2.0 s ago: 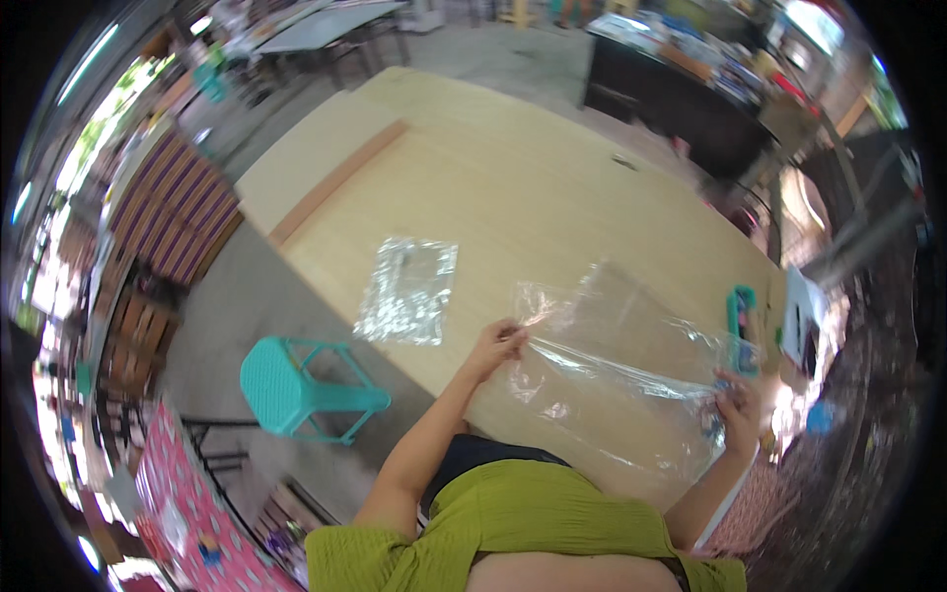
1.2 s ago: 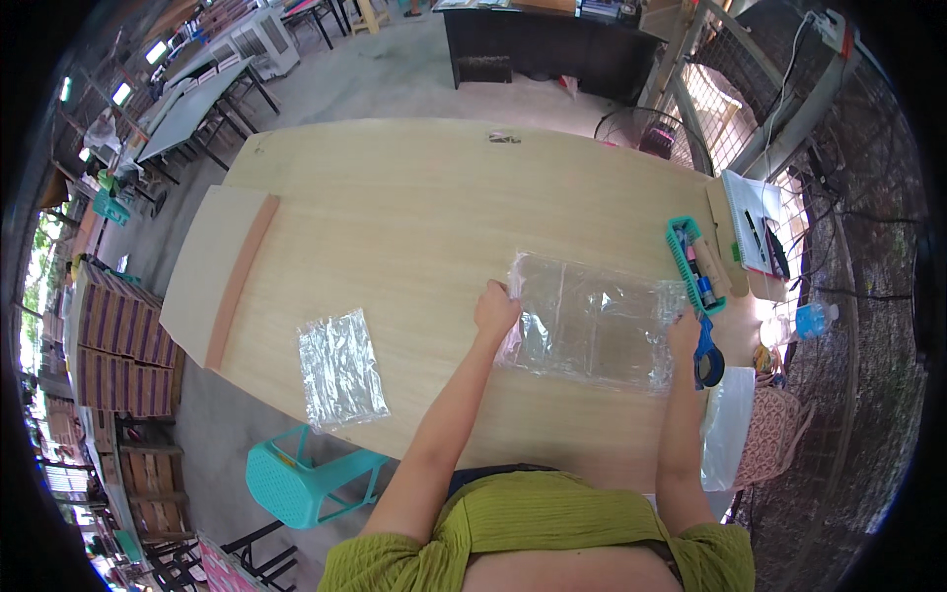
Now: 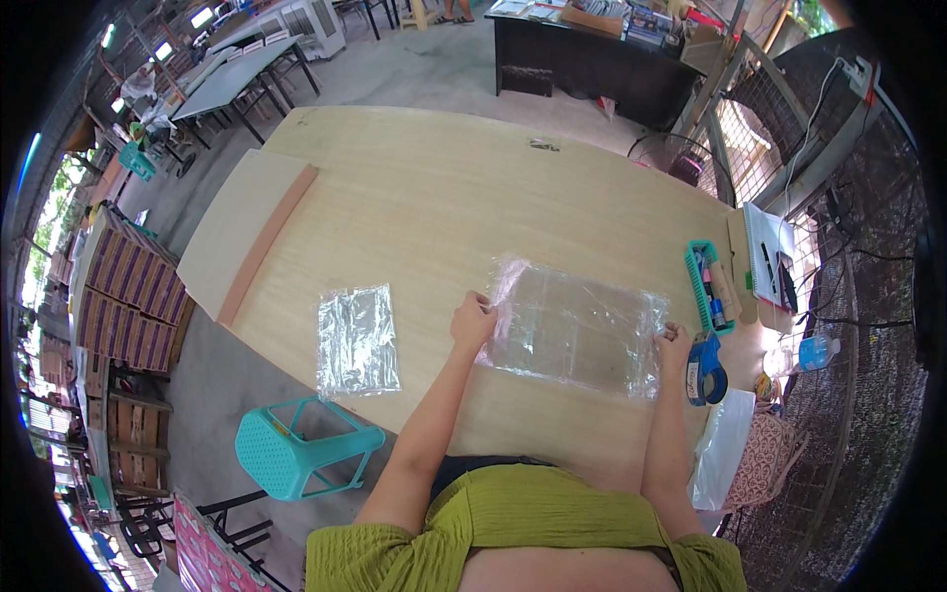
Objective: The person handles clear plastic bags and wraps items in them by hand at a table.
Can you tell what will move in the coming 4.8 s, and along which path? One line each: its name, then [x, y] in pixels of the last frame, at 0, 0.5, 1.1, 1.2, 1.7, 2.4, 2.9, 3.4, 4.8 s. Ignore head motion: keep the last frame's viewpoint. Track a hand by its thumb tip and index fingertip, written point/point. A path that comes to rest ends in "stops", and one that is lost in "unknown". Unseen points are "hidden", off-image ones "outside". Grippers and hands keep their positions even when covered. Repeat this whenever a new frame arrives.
left hand: [492, 314]/[483, 303] [484, 311]/[477, 296] [520, 307]/[513, 274] [529, 307]/[522, 274] [526, 307]/[516, 275] [525, 308]/[516, 275] [518, 310]/[506, 280] [530, 307]/[517, 274] [527, 309]/[514, 276]
right hand: [657, 338]/[667, 325] [656, 334]/[666, 324] [652, 333]/[664, 323] [662, 337]/[674, 325] [645, 297]/[664, 278] [650, 314]/[666, 290] [509, 328]/[522, 294] [587, 340]/[604, 315] [553, 316]/[569, 284]

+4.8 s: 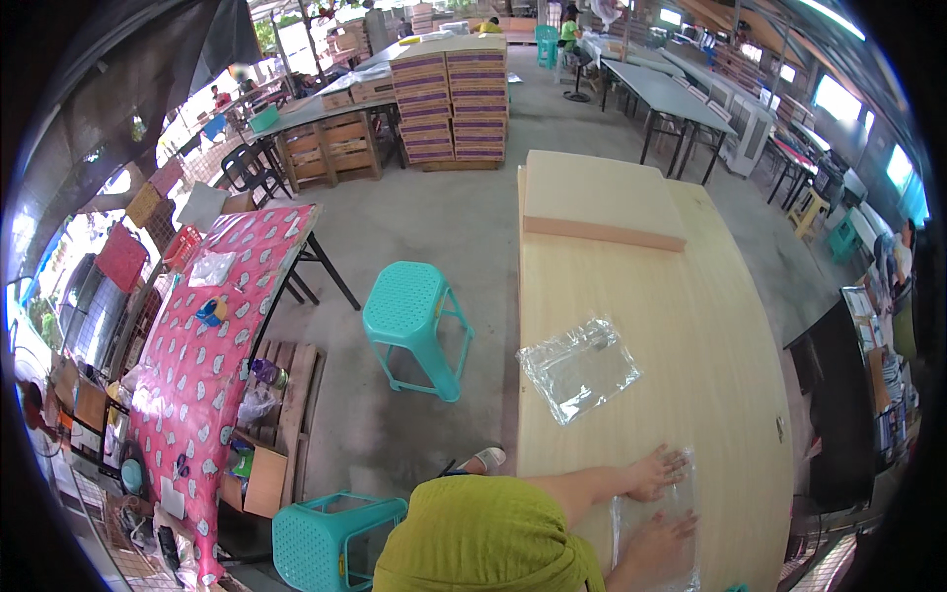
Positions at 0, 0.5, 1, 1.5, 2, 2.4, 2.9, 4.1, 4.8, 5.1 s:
left hand: [663, 497]/[686, 474] [664, 493]/[689, 468] [625, 518]/[651, 500] [630, 502]/[649, 478] [640, 513]/[662, 493] [634, 506]/[660, 484] [639, 500]/[661, 482] [669, 507]/[682, 485] [672, 488]/[696, 471] [664, 471]/[668, 448]
right hand: [666, 520]/[696, 519] [656, 512]/[683, 511] [651, 508]/[680, 506] unknown

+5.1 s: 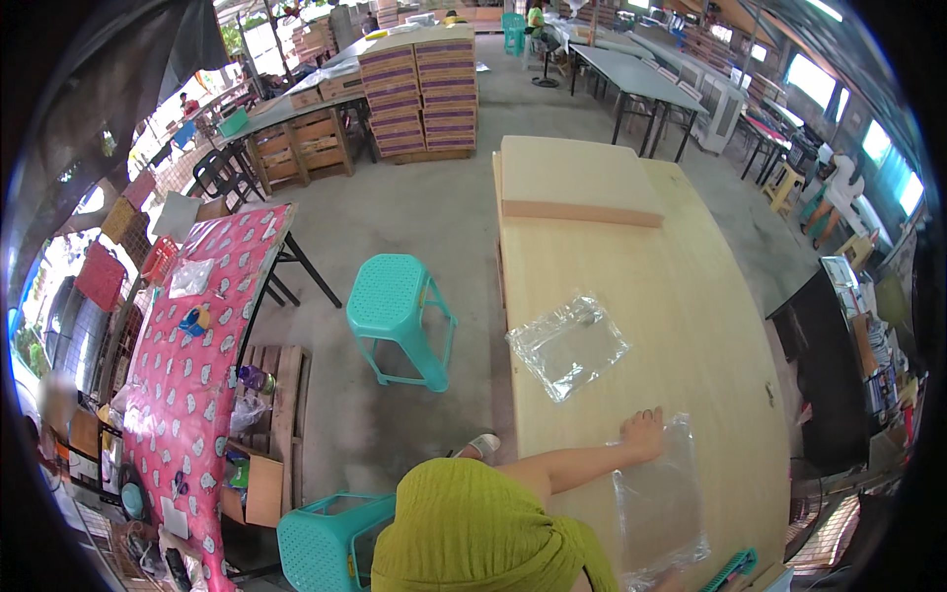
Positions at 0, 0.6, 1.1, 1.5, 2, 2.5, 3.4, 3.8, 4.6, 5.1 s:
clear plastic bag: [568, 345] [560, 344] [566, 345] [562, 349] [567, 358] [608, 396] [588, 399] [582, 343] [574, 303] [574, 303]
left hand: [657, 437]/[658, 415] [554, 362]/[556, 339] [551, 352]/[554, 344] [577, 363]/[565, 343] [613, 420]/[610, 410] [609, 490]/[613, 471] [545, 375]/[546, 337] [533, 328]/[523, 299] unknown
right hand: [693, 563]/[702, 568] [692, 556]/[704, 559] [705, 558]/[719, 561] [670, 512]/[682, 504] [635, 487]/[641, 472] [631, 456]/[638, 447] [633, 439]/[650, 431] [639, 395]/[659, 383] [614, 352]/[646, 335] [550, 339]/[583, 315]

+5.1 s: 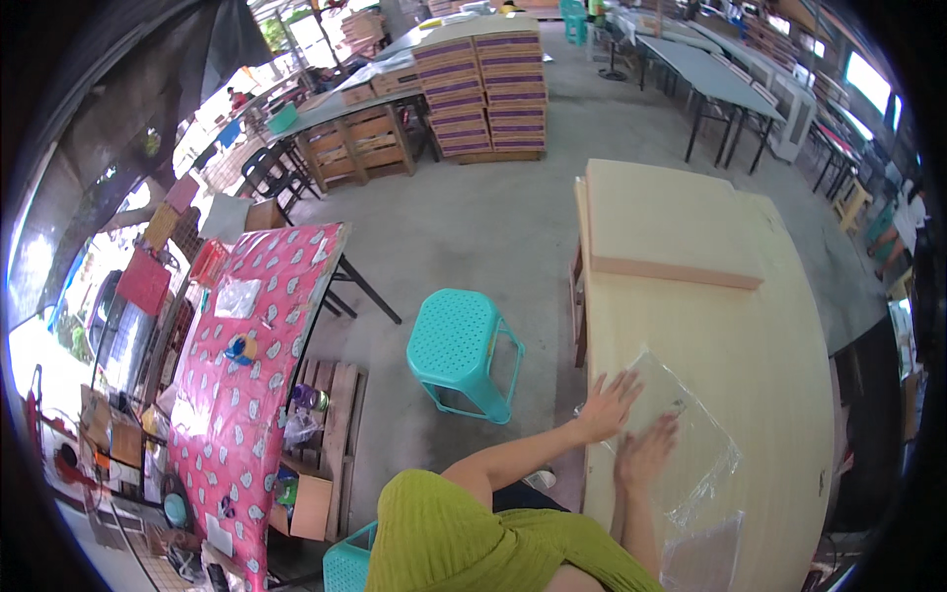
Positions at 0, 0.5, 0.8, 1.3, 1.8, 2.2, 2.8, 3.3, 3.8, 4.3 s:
left hand: [630, 410]/[643, 380] [611, 417]/[623, 392] [621, 409]/[634, 384] [632, 409]/[635, 376] [643, 405]/[642, 370] [643, 406]/[641, 368] unknown
right hand: [636, 438]/[675, 417] [716, 498]/[748, 482] [676, 457]/[715, 436] [673, 455]/[701, 432] [694, 448]/[718, 428] [714, 462]/[742, 453] unknown

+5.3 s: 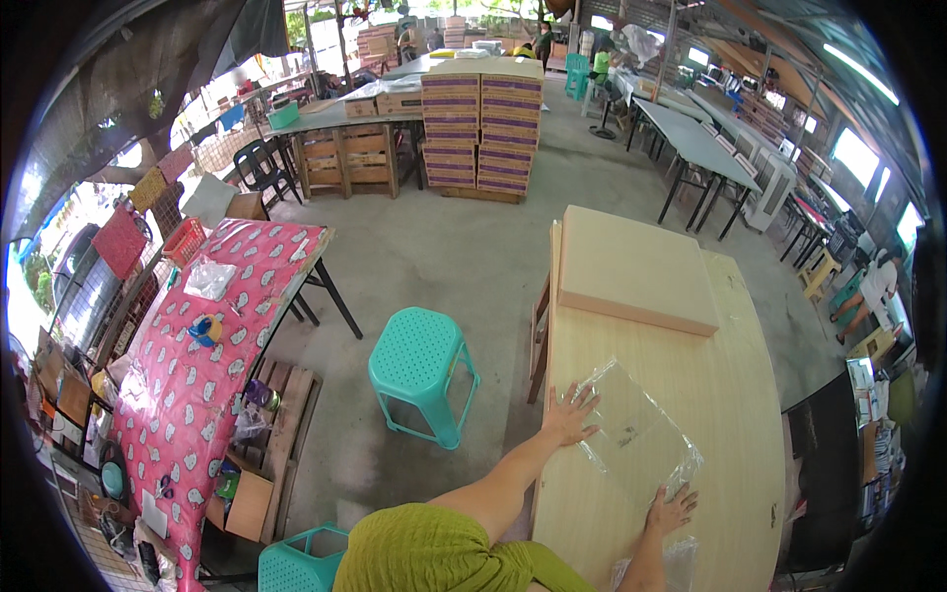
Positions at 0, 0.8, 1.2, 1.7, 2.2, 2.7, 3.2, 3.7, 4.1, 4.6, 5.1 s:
stack of clear plastic bags: [661, 568] [661, 568] [661, 568] [661, 568] outside outside outside outside outside outside outside
clear plastic bag: [630, 432] [621, 433] [651, 498] outside outside hidden hidden hidden hidden hidden hidden
right hand: [664, 490]/[690, 486] [661, 500]/[664, 503] [674, 556]/[685, 554] outside outside outside outside outside outside outside outside

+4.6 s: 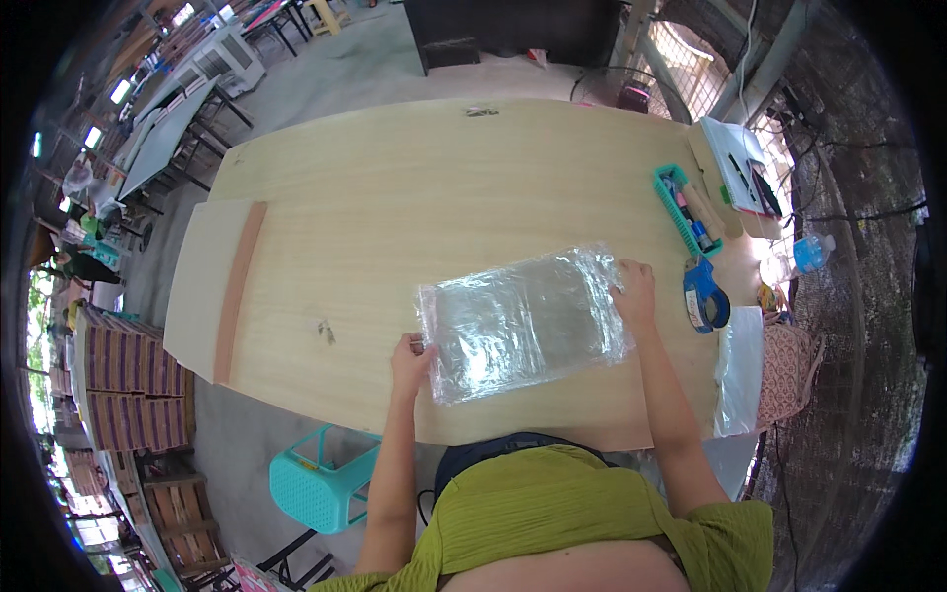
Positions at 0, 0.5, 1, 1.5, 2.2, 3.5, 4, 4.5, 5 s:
stack of clear plastic bags: [524, 324] [510, 325] [513, 343] [487, 389] [454, 397] [468, 349] stops
left hand: [433, 348]/[421, 339] [439, 340]/[427, 334] [436, 344]/[427, 334] [416, 403]/[412, 393] [393, 421]/[385, 416] [406, 374]/[405, 371] stops
right hand: [612, 290]/[619, 264] [561, 261]/[558, 241] [577, 302]/[582, 285] [578, 327]/[574, 326] [538, 354]/[530, 350] [550, 302]/[543, 293] [550, 296]/[543, 285] [554, 292]/[546, 274] [556, 292]/[548, 269]

